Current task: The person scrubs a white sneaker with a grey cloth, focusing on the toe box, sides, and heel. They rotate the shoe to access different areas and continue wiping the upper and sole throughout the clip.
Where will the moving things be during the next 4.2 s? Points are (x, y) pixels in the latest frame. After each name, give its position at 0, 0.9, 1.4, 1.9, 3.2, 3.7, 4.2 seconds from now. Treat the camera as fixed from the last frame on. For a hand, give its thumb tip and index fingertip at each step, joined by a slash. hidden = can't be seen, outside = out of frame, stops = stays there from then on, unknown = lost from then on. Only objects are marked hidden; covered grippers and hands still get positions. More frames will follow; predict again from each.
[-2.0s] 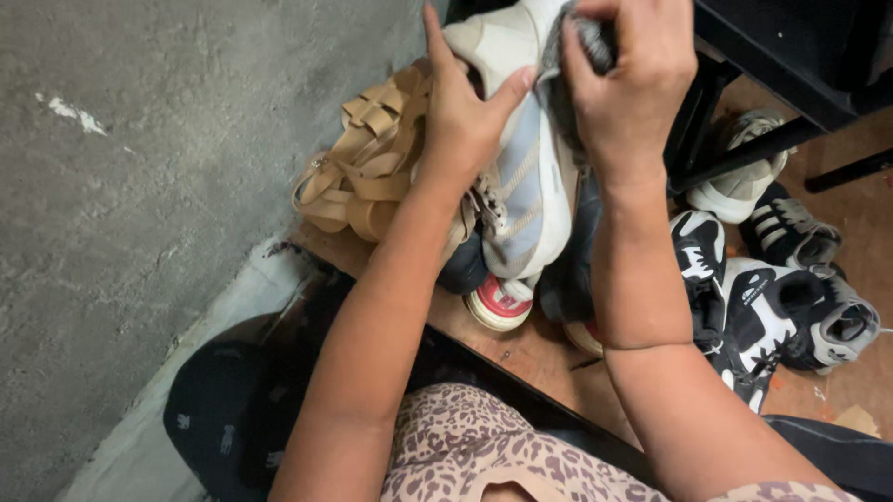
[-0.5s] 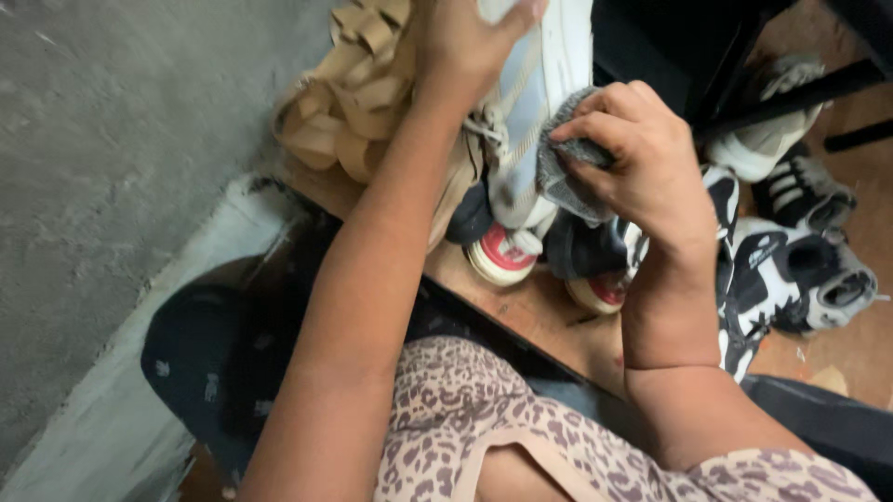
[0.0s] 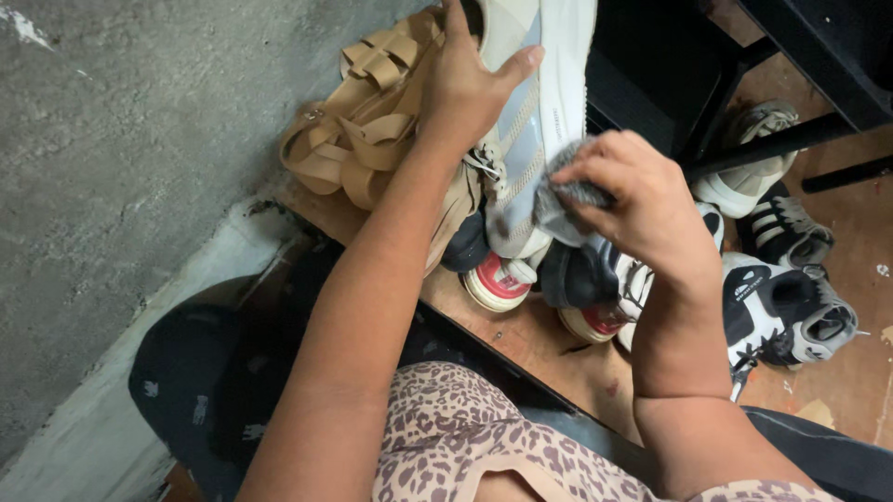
white sneaker with pale blue stripes: (533, 112) (530, 112) (527, 118) (527, 115) hidden hidden (535, 134)
grey cloth: (567, 195) (569, 82) (563, 109) (575, 155) (553, 237) (551, 207) (573, 153)
right hand: (572, 194)/(564, 170) (576, 90)/(573, 67) (566, 109)/(564, 84) (574, 138)/(575, 113) (542, 247)/(535, 240) (543, 216)/(544, 200) (572, 150)/(576, 131)

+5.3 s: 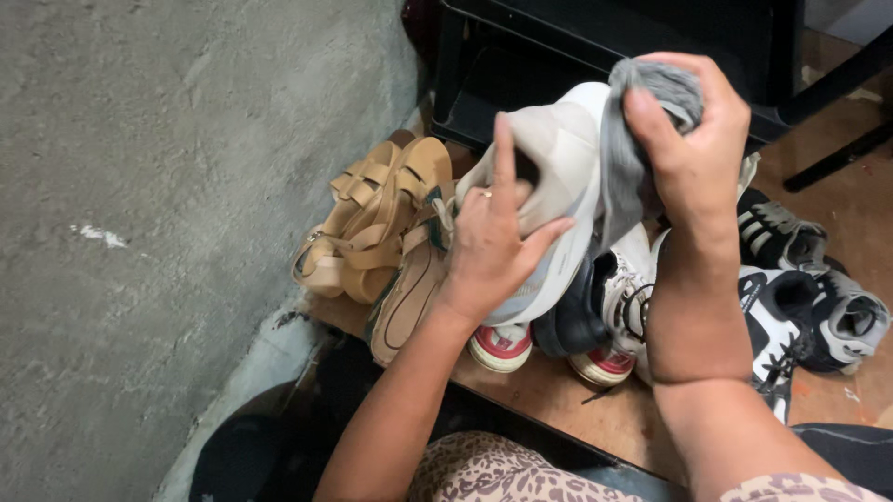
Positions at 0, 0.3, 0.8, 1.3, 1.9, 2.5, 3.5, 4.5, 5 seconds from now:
white sneaker with pale blue stripes: (547, 195) (574, 191) (586, 242) (530, 245) (481, 239) (470, 223) (467, 212) (469, 210) (495, 217)
grey cloth: (642, 119) (688, 168) (666, 234) (593, 262) (538, 270) (523, 256) (529, 212) (497, 245) (585, 221)
left hand: (575, 227)/(497, 121) (585, 191)/(521, 84) (597, 183)/(615, 147) (521, 184)/(544, 170) (461, 204)/(480, 190) (433, 219)/(431, 207) (391, 196)/(398, 201) (420, 201)/(378, 201) (436, 220)/(397, 216)
right hand: (631, 103)/(656, 69) (679, 158)/(711, 123) (615, 288)/(574, 252) (569, 272)/(566, 247) (510, 267)/(507, 248) (499, 248)/(501, 237) (513, 203)/(515, 196) (483, 239)/(489, 231) (604, 176)/(584, 171)

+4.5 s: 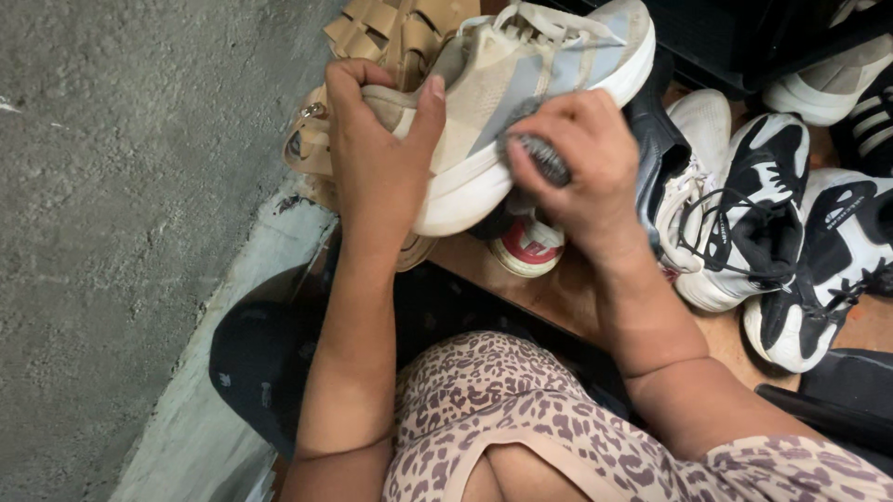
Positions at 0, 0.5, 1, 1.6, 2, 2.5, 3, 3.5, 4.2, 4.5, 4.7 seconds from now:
white sneaker with pale blue stripes: (505, 100) (539, 109) (559, 92) (566, 97) (557, 91) (553, 94) (555, 74) (581, 76) (567, 58) (561, 84) (559, 43)
grey cloth: (537, 151) (657, 120) outside outside (662, 29) (646, 40) (646, 16) outside (578, 79) outside (558, 104)
left hand: (439, 82)/(382, 79) (460, 111)/(408, 102) (610, 93)/outside (611, 9)/outside outside outside outside outside outside outside outside
right hand: (520, 141)/(528, 131) (703, 55)/(673, 44) (619, 38)/outside outside (623, 28)/outside (621, 49)/(642, 10) (611, 37)/outside outside (568, 95)/(571, 46) outside (543, 130)/(538, 83)

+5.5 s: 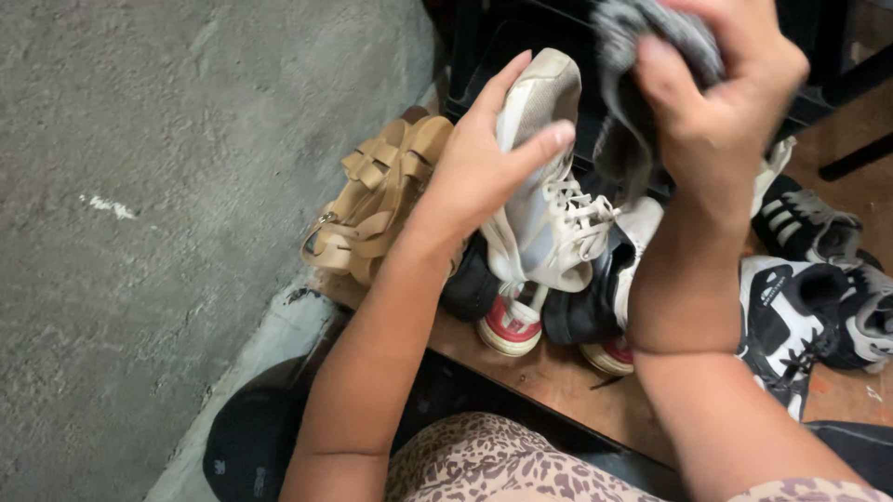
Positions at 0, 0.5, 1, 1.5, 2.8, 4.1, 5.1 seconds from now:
white sneaker with pale blue stripes: (544, 179) (566, 191) (567, 202) (568, 223) (541, 176) (494, 164) (430, 168)
grey cloth: (642, 70) (623, 43) (619, 75) (623, 142) (562, 77) (507, 175) (538, 219)
left hand: (557, 133)/(528, 63) (574, 147)/(563, 70) (575, 170)/(562, 91) (597, 216)/(573, 99) (499, 63)/(529, 36) (430, 58)/(481, 54) (515, 182)/(519, 188)
right hand: (623, 38)/(630, 4) (598, 25)/(611, 8) (599, 68)/(603, 56) (612, 134)/(612, 109) (526, 80)/(559, 57) (510, 189)/(494, 160) (578, 224)/(565, 195)

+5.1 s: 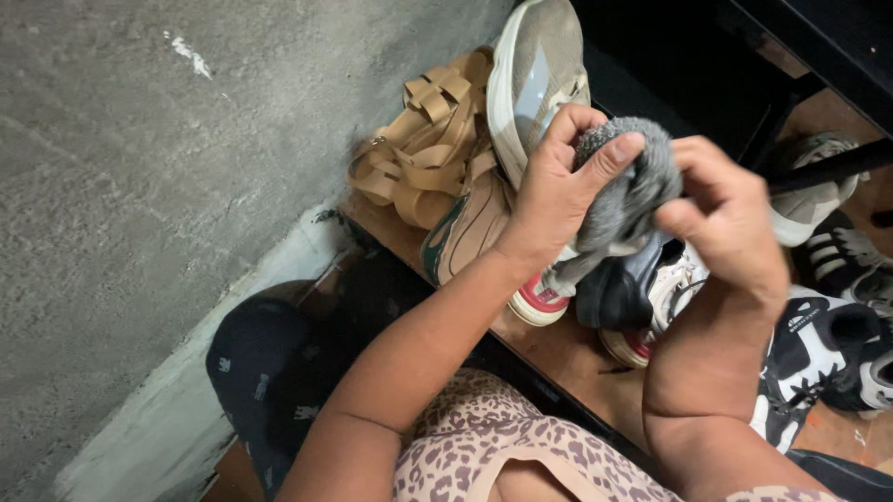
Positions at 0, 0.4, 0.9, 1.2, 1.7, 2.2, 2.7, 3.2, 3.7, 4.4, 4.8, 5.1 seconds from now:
white sneaker with pale blue stripes: (537, 91) (537, 91) (526, 125) (551, 118) (626, 126) (626, 133) (620, 92) (582, 97) (617, 97) (636, 94) (626, 108) (607, 109)
grey cloth: (625, 184) (655, 173) (564, 111) (584, 168) (653, 196) (601, 244) (599, 144) (610, 103) (669, 66) (652, 96) (662, 77) (584, 151)
left hand: (621, 136)/(614, 147) (582, 185)/(564, 166) (472, 96)/(491, 34) (506, 132)/(501, 73) (622, 153)/(583, 56) (602, 229)/(579, 102) (607, 193)/(549, 83) (606, 216)/(547, 82) (607, 209)/(562, 86) (607, 203)/(567, 86) (605, 202)/(562, 86) (600, 204)/(547, 84)
right hand: (671, 197)/(656, 167) (735, 142)/(710, 112) (577, 112)/(557, 74) (604, 157)/(573, 145) (645, 128)/(650, 125) (635, 157)/(615, 158) (631, 175)/(618, 146) (626, 143)/(602, 116) (672, 102)/(653, 63) (651, 138)/(636, 97) (663, 112)/(652, 69) (607, 183)/(585, 157)

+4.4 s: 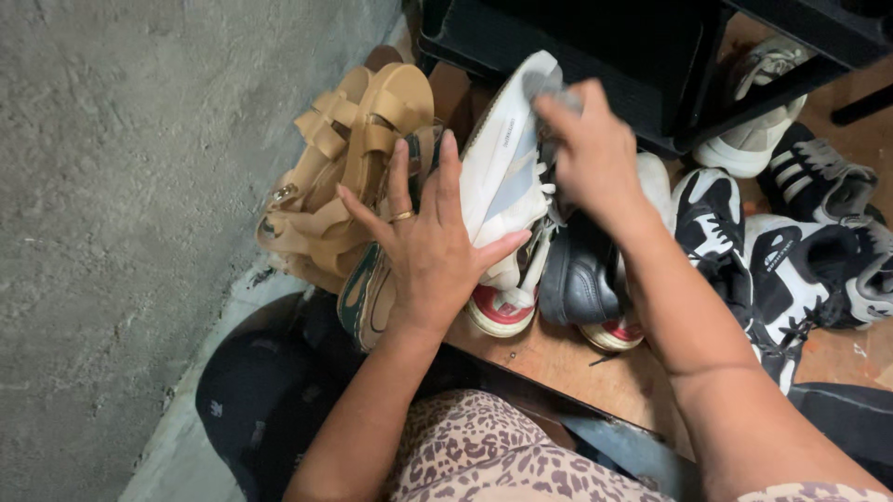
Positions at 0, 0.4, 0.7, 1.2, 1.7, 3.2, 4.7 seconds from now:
white sneaker with pale blue stripes: (505, 160) (502, 170) (490, 168) (473, 175) (467, 176) (468, 189) (505, 182)
grey cloth: (551, 98) (558, 71) (495, 179) (484, 172) (482, 191) (493, 180) (564, 60)
left hand: (531, 235)/(443, 140) (529, 234)/(437, 142) (524, 236)/(420, 145) (516, 229)/(401, 146) (513, 231)/(397, 148) (524, 262)/(395, 150) (524, 267)/(477, 172)
right hand: (564, 141)/(535, 104) (570, 107)/(544, 65) (529, 205)/(496, 188) (524, 189)/(486, 183) (519, 200)/(484, 202) (533, 198)/(497, 196) (582, 87)/(549, 56)

